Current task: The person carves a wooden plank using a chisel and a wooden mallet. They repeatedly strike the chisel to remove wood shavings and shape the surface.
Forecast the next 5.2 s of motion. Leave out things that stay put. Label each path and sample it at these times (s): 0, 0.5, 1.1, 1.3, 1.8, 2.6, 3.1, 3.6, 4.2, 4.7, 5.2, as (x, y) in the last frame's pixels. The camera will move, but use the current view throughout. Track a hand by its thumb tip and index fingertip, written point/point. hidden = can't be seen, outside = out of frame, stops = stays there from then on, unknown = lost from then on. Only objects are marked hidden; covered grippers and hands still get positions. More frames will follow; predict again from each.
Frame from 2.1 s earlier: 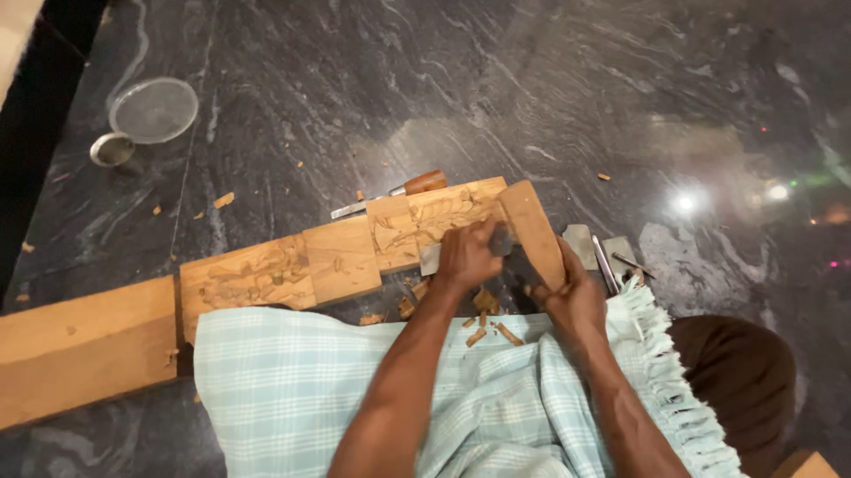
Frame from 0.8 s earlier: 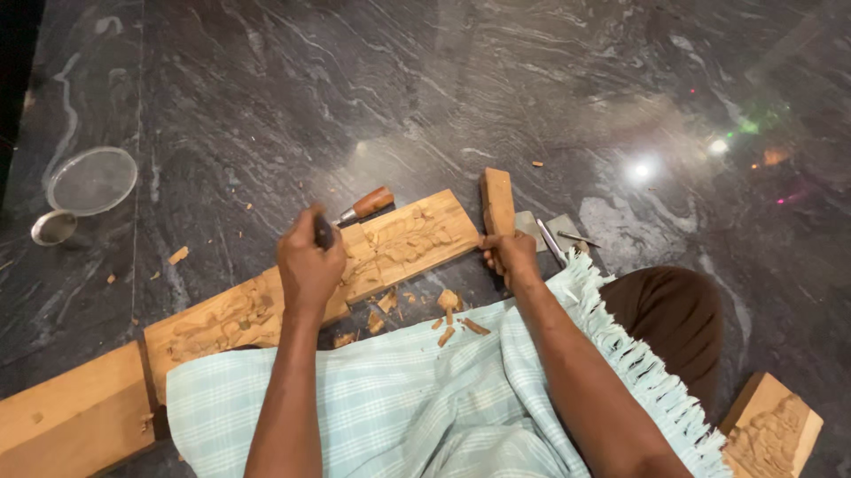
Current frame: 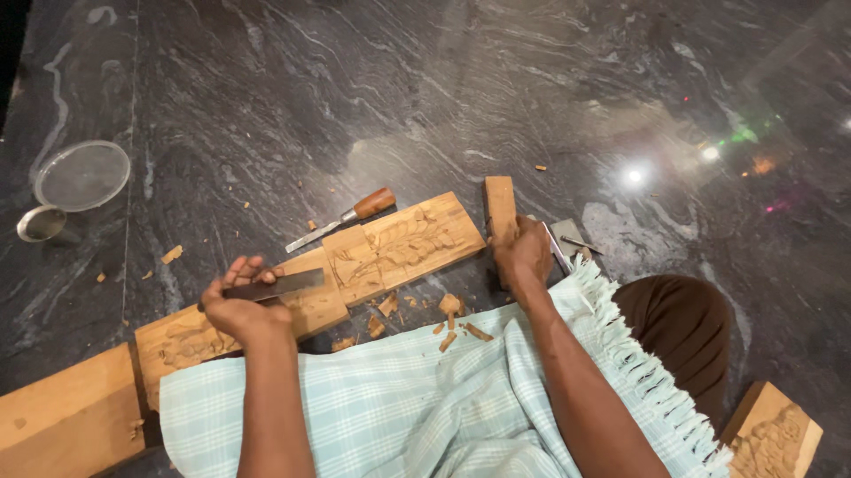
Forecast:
flat wide metal blade: (269, 288) (277, 286) (282, 290) (285, 289) (287, 289) (313, 281) (328, 260) (310, 258) (310, 262) (325, 245) (334, 272)
left hand: (213, 283)/(239, 259) (210, 268)/(259, 249) (240, 262)/(270, 249) (246, 261)/(277, 249) (254, 264)/(278, 253) (268, 257)/(308, 244) (329, 244)/(325, 239) (312, 238)/(299, 238) (302, 240)/(311, 243) (326, 237)/(323, 233) (309, 250)/(312, 242)
right hand: (493, 239)/(514, 220) (487, 231)/(506, 218) (492, 230)/(505, 216) (478, 255)/(467, 224) (454, 301)/(444, 291) (514, 258)/(517, 243) (501, 266)/(516, 241) (493, 273)/(517, 241) (487, 274)/(519, 248) stops

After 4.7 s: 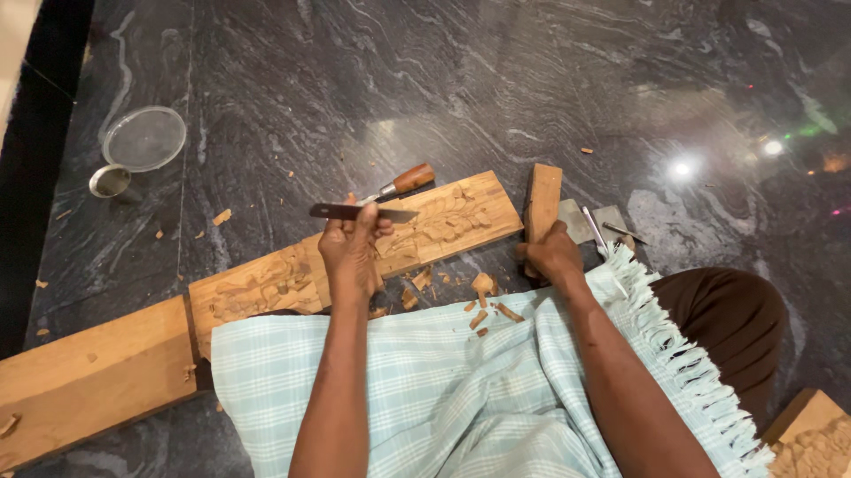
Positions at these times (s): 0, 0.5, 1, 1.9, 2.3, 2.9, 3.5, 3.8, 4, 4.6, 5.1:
wooden mallet: (543, 216) (540, 215) (541, 214) (542, 215) (541, 214) (541, 204) (486, 163) (553, 115) (524, 162) (561, 186) (558, 185)
flat wide metal blade: (363, 212) (370, 241) (377, 216) (431, 203) (431, 197) (436, 197) (441, 208) (446, 207) (451, 215) (420, 193) (424, 194)
left hand: (364, 204)/(361, 201) (346, 217)/(350, 210) (373, 207)/(378, 200) (454, 211)/(433, 186) (452, 207)/(433, 183) (454, 213)/(434, 183) (457, 226)/(441, 196) (461, 227)/(445, 196) (459, 233)/(443, 195) (442, 199)/(424, 181) (447, 202)/(425, 171)
right hand: (518, 250)/(550, 236) (515, 251)/(552, 232) (515, 253)/(552, 232) (517, 252)/(555, 230) (518, 253)/(554, 232) (528, 236)/(550, 220) (521, 195)/(529, 164) (528, 173)/(545, 161) (530, 223)/(553, 194) (533, 239)/(559, 217) (531, 238)/(556, 215)

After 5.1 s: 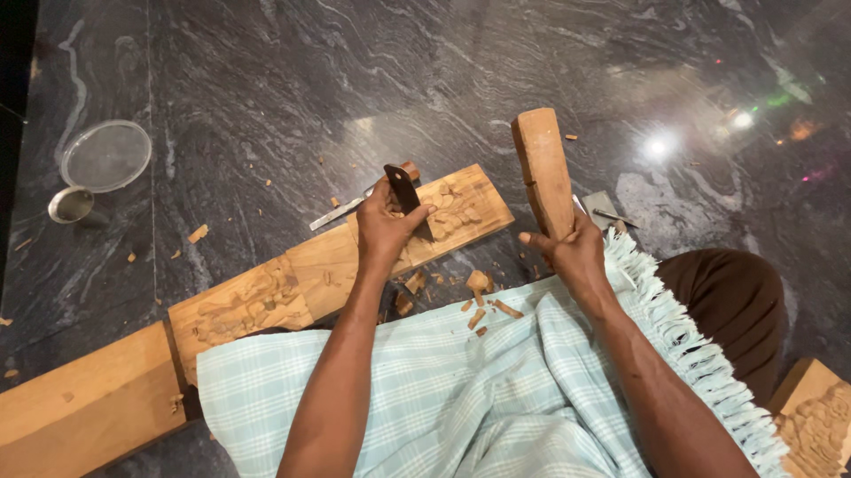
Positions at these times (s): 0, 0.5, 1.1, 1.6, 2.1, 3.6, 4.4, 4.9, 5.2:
wooden mallet: (547, 181) (532, 183) (530, 181) (448, 171) (445, 149) (532, 214) stops
flat wide metal blade: (408, 199) (407, 199) (403, 197) (415, 206) (413, 204) (325, 201) (515, 189) (542, 147) (537, 154)
wooden-handled chisel: (360, 199) (360, 199) (360, 199) (360, 199) (360, 199) (360, 199) (360, 199) (369, 189) (358, 165)
left hand: (432, 206)/(407, 175) (431, 209)/(408, 183) (426, 206)/(406, 187) (437, 213)/(411, 175) (435, 218)/(409, 185) (318, 196)/(312, 190) (458, 219)/(459, 207) (383, 181)/(384, 177) (367, 173)/(366, 156)
right hand: (523, 237)/(546, 211) (516, 241)/(539, 223) (516, 241)/(540, 219) (495, 201)/(502, 164) (491, 178)/(492, 142) (512, 246)/(523, 244) (503, 213)/(515, 181) (537, 159)/(557, 147) (533, 166)/(554, 149)

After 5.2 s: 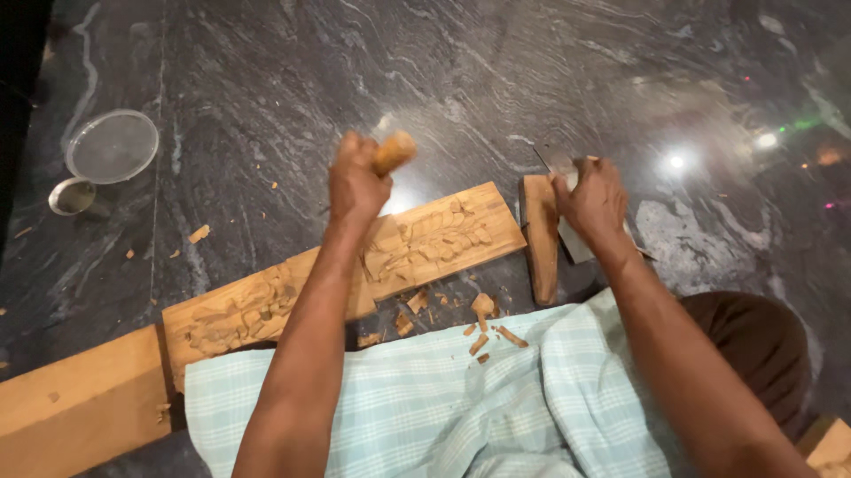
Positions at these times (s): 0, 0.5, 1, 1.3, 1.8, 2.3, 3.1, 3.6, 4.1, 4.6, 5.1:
wooden mallet: (541, 238) (542, 237) (561, 263) (557, 269) (551, 264) (558, 228) (313, 311) (495, 228) (632, 238) (600, 247) (622, 254)
flat wide metal blade: (560, 169) (592, 193) stops
wooden-handled chisel: (370, 173) (367, 246) (346, 272) (353, 265) (364, 267) (374, 269) (374, 272) (364, 268) (392, 267) (396, 263) (403, 265)
left hand: (378, 175)/(378, 157) (372, 215)/(365, 207) (357, 220)/(333, 216) (358, 230)/(343, 218) (366, 231)/(363, 222) (391, 241)/(391, 233) (381, 250)/(361, 233) (337, 243)/(337, 238) (396, 240)/(393, 231) (401, 234)/(398, 225) (417, 239)/(416, 228)
right hand: (554, 179)/(577, 163) (529, 253)/(560, 230) (546, 241)/(540, 243) (524, 258)/(531, 261) (521, 255)/(526, 261) (515, 256)/(535, 238) (392, 222)/(392, 210) (491, 256)/(503, 212) (547, 266)/(581, 236) (534, 275)/(563, 245) (533, 268)/(573, 238)

